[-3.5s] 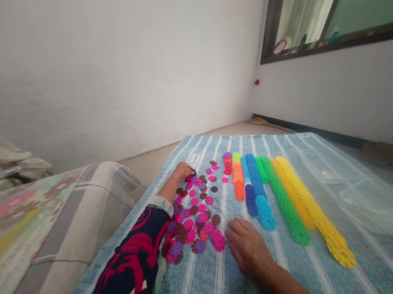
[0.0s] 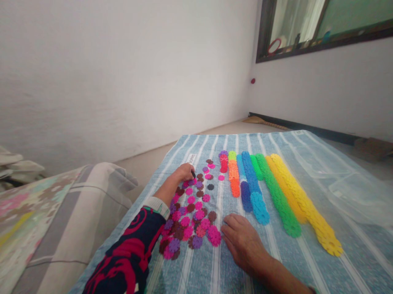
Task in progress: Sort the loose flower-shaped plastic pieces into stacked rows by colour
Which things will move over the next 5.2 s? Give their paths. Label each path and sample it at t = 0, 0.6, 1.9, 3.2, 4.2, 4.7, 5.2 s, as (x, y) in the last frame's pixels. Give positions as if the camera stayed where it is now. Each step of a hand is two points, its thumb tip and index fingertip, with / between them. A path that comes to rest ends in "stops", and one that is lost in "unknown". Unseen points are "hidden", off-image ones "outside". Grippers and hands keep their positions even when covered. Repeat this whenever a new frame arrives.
black flower-shaped plastic piece: (193, 174) (194, 169) (228, 186) (237, 195) stops
black flower-shaped plastic piece: (211, 187) (211, 187) (211, 187) (211, 187) (211, 186) (201, 193) (207, 198)
left hand: (191, 179)/(195, 176) (193, 171)/(195, 173) (225, 186)/(229, 185) (235, 197)/(236, 193) (209, 189)/(210, 186) (198, 193)/(198, 192) (206, 198)/(207, 199)

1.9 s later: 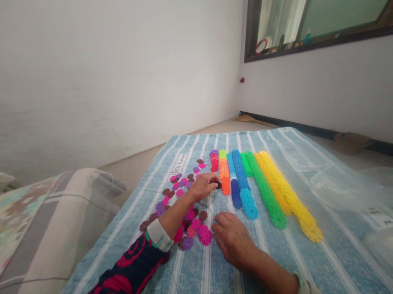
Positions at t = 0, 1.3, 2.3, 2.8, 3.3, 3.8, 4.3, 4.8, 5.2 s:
black flower-shaped plastic piece: (218, 185) (227, 194) (227, 196) (227, 196) (227, 196) (227, 196) (227, 196) (227, 196) hidden
black flower-shaped plastic piece: (202, 188) (202, 188) (202, 187) (192, 195) (198, 199) (196, 199) (198, 201) (192, 196) (228, 195)
left hand: (215, 186)/(219, 185) (226, 197)/(227, 192) (200, 190)/(201, 187) (189, 195)/(189, 194) (197, 199)/(198, 201) (193, 198)/(196, 198) (194, 200)/(197, 200) (189, 196)/(188, 197) (225, 198)/(224, 199)

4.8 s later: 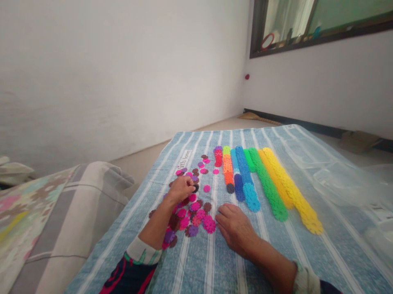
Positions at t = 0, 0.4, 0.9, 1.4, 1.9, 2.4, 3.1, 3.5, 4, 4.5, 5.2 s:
black flower-shaped plastic piece: (196, 188) (231, 188) (231, 191) (231, 191) (231, 191) (231, 191) (231, 191) (231, 191) (231, 191) hidden hidden
black flower-shaped plastic piece: hidden hidden hidden hidden hidden hidden (190, 221) (188, 214) (221, 199) (230, 191) (229, 193)
left hand: (193, 188)/(192, 189) (228, 191)/(227, 192) (219, 185)/(219, 187) (197, 209)/(195, 211) (185, 215)/(187, 217) (193, 222)/(197, 221) (191, 224)/(195, 222) (188, 212)/(189, 216) (218, 197)/(221, 201) (228, 191)/(232, 191) (188, 217)/(190, 220)
right hand: (217, 223)/(218, 227) (217, 223)/(217, 225) (218, 222)/(218, 226) (219, 224)/(219, 228) (219, 225)/(217, 228) (218, 225)/(216, 227) (219, 225)/(216, 226) (218, 224)/(216, 226) (216, 231)/(218, 238) (217, 230)/(218, 237) (211, 233)/(211, 224)

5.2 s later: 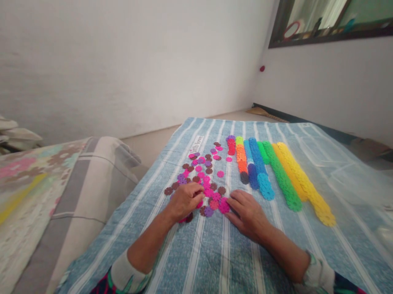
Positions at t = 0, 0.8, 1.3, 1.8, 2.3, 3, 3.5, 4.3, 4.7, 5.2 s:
left hand: (203, 195)/(204, 198) (202, 196)/(203, 200) (201, 191)/(200, 194) (202, 192)/(201, 192) (201, 194)/(203, 194) (208, 196)/(212, 197) (217, 204)/(222, 202) (218, 205)/(222, 204) (219, 205)/(222, 205) (219, 208)/(224, 207)
right hand: (225, 212)/(225, 204) (227, 209)/(225, 202) (228, 208)/(227, 204) (230, 203)/(229, 194) (230, 202)/(229, 198) (226, 210)/(227, 211) (225, 209)/(228, 206) (225, 209)/(225, 204) (225, 208)/(225, 205) (225, 208)/(225, 207)

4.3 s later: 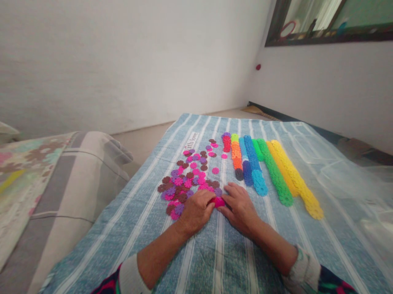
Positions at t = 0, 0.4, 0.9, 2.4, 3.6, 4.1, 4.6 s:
small stack of pink flower pieces: (219, 202) (219, 203) (219, 204) (223, 206) (221, 205) (216, 201) (220, 151)
left hand: (212, 202)/(216, 201) (213, 202)/(216, 202) (214, 205)/(218, 204) (219, 208)/(221, 211) (219, 206)/(222, 210) (216, 202)/(217, 206) (220, 153)/(221, 156)
right hand: (219, 206)/(220, 201) (219, 205)/(219, 202) (219, 205)/(219, 204) (224, 208)/(222, 211) stops

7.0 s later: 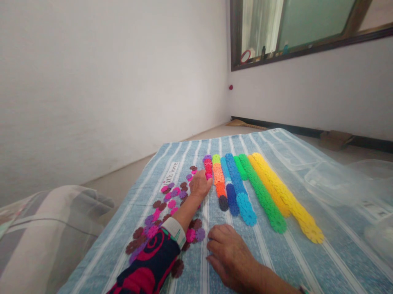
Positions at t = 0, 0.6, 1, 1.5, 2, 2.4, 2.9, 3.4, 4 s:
left hand: (209, 178)/(207, 176) (205, 185)/(203, 187) (201, 187)/(199, 189) (206, 187)/(206, 190) (204, 181)/(205, 185) (205, 181)/(204, 184) (197, 179)/(199, 182) (190, 184)/(188, 187) (188, 182)/(188, 183)

